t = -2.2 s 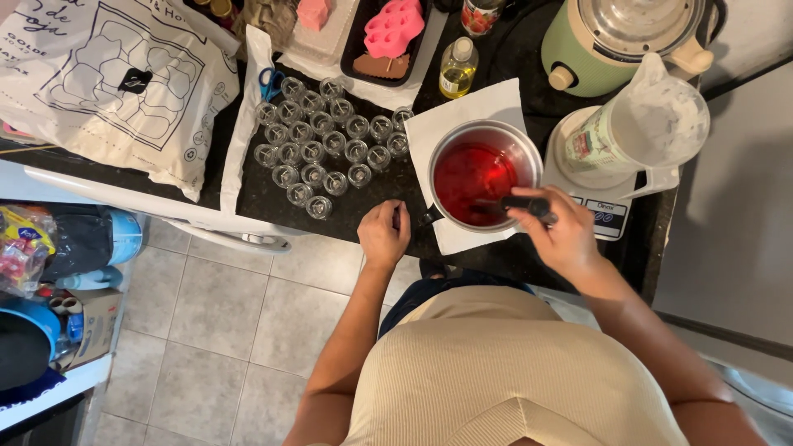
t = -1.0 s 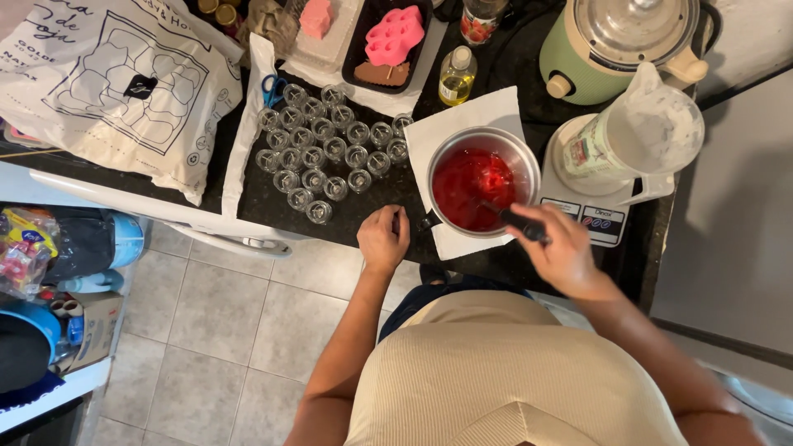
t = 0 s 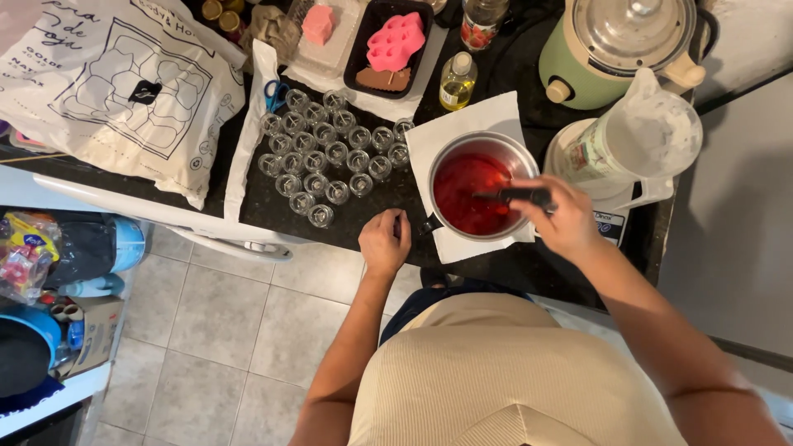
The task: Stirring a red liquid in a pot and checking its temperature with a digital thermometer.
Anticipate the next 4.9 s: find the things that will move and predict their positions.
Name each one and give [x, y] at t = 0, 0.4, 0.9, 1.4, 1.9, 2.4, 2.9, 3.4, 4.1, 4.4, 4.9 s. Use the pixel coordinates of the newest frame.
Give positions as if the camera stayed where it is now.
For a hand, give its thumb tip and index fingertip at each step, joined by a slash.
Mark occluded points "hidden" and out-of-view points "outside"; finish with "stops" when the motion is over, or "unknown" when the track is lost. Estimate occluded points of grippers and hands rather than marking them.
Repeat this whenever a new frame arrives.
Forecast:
metal spoon with black handle: [506, 195] [496, 227] [514, 172] [506, 193] [494, 226] [495, 185] [527, 173] [509, 208] [497, 210] [520, 185] [523, 186]
right hand: [513, 203]/[518, 186] [501, 237]/[501, 220] [514, 182]/[520, 166] [515, 202]/[520, 187] [498, 235]/[499, 216] [493, 193]/[498, 177] [533, 180]/[540, 164] [516, 219]/[518, 204] [503, 222]/[505, 206] [528, 198]/[533, 183] [530, 199]/[535, 184]

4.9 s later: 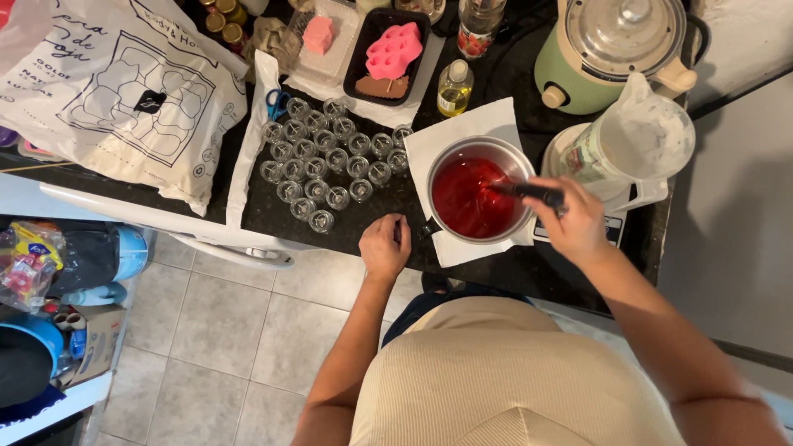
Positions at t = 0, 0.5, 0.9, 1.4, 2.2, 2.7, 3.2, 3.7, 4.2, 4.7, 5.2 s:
metal spoon with black handle: [520, 190] [498, 222] [505, 213] [517, 177] [513, 194] [520, 188] [494, 224] [494, 222] [514, 179] [507, 200] [491, 231]
right hand: [527, 202]/[532, 187] [504, 234]/[505, 217] [511, 225]/[511, 209] [518, 191]/[523, 175] [520, 209]/[525, 194] [527, 200]/[529, 183] [496, 235]/[497, 219] [502, 236]/[503, 220] [516, 190]/[522, 174] [515, 211]/[518, 195] [492, 239]/[491, 221]

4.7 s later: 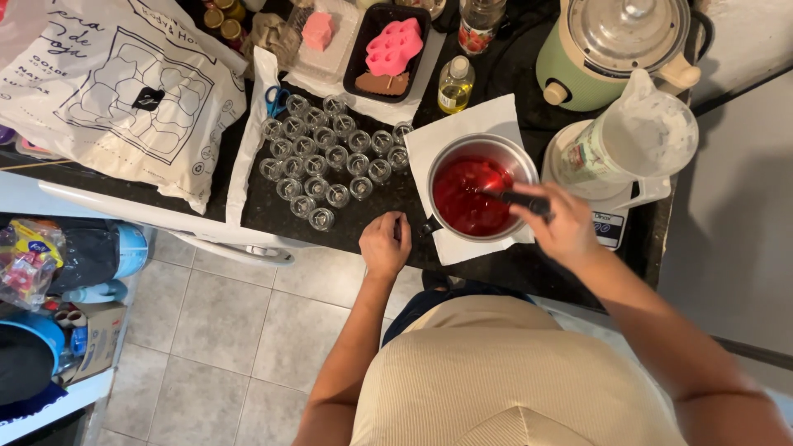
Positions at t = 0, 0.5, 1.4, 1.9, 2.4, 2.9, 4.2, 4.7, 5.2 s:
metal spoon with black handle: [508, 197] [491, 229] [506, 213] [475, 228] [507, 200] [520, 189] [520, 204] [496, 209] [519, 182]
left hand: [402, 218]/[401, 217] [402, 218]/[401, 217] [403, 218]/[401, 218] [402, 217]/[400, 217] [402, 217]/[401, 217] [403, 218]/[401, 217] [402, 219]/[398, 216] [408, 220]/[417, 225] [407, 219]/[416, 229]
right hand: [516, 208]/[519, 193] [493, 237]/[491, 219] [514, 226]/[514, 208] [477, 237]/[474, 220] [513, 215]/[515, 198] [527, 203]/[529, 185] [528, 216]/[530, 201] [496, 224]/[496, 205] [523, 195]/[525, 175]

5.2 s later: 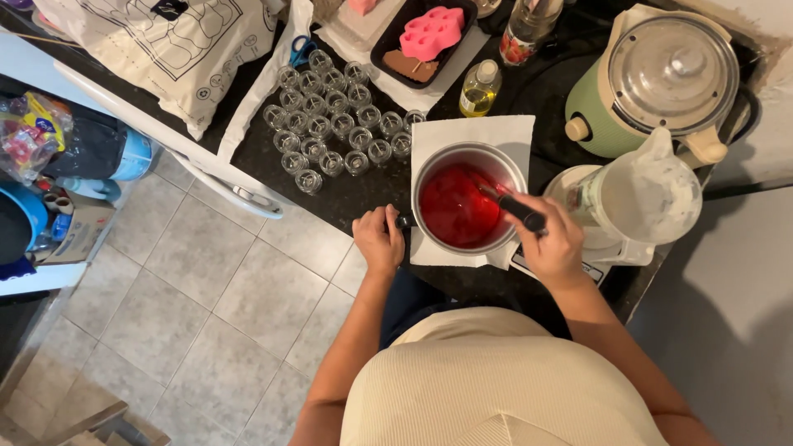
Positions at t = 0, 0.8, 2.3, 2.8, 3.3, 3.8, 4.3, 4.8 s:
metal spoon with black handle: [506, 202] [493, 214] [483, 231] [503, 194] [480, 224] [480, 240] [484, 203] [512, 205]
right hand: [505, 216]/[513, 197] [496, 228]/[502, 212] [482, 246]/[486, 227] [507, 210]/[515, 190] [484, 236]/[490, 217] [485, 252]/[487, 234] [482, 217]/[488, 198] [515, 221]/[522, 202]

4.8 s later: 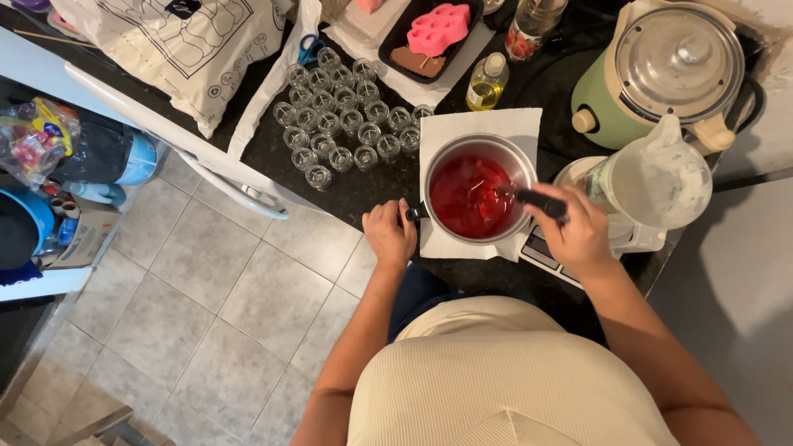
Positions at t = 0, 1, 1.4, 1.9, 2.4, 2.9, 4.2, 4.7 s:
metal spoon with black handle: [522, 195] [482, 220] [509, 175] [516, 182] [508, 218] [471, 212] [493, 220] [517, 182]
right hand: [525, 210]/[532, 191] [486, 230]/[487, 210] [508, 187]/[517, 172] [523, 193]/[528, 177] [515, 229]/[519, 213] [473, 223]/[468, 204] [496, 234]/[494, 214] [517, 194]/[524, 175]

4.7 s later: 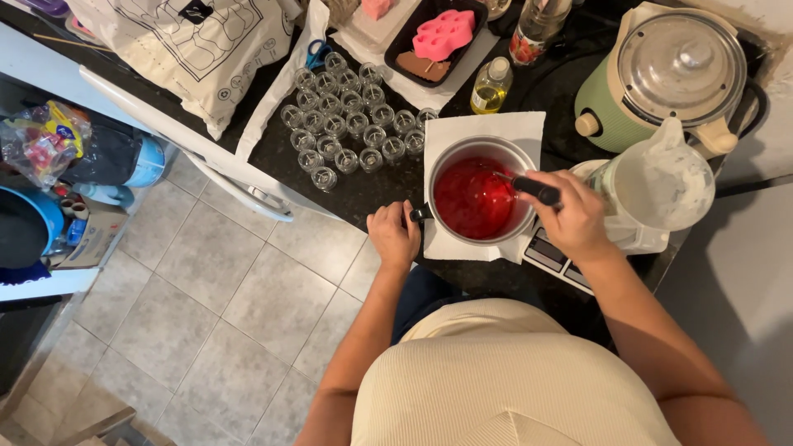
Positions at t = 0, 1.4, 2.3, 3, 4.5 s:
metal spoon with black handle: [519, 183] [516, 183] [494, 216] [493, 210] [484, 224]
right hand: [520, 196]/[527, 177] [515, 194]/[522, 175] [496, 229]/[495, 208] [495, 226]/[497, 205] [489, 237]/[490, 217]

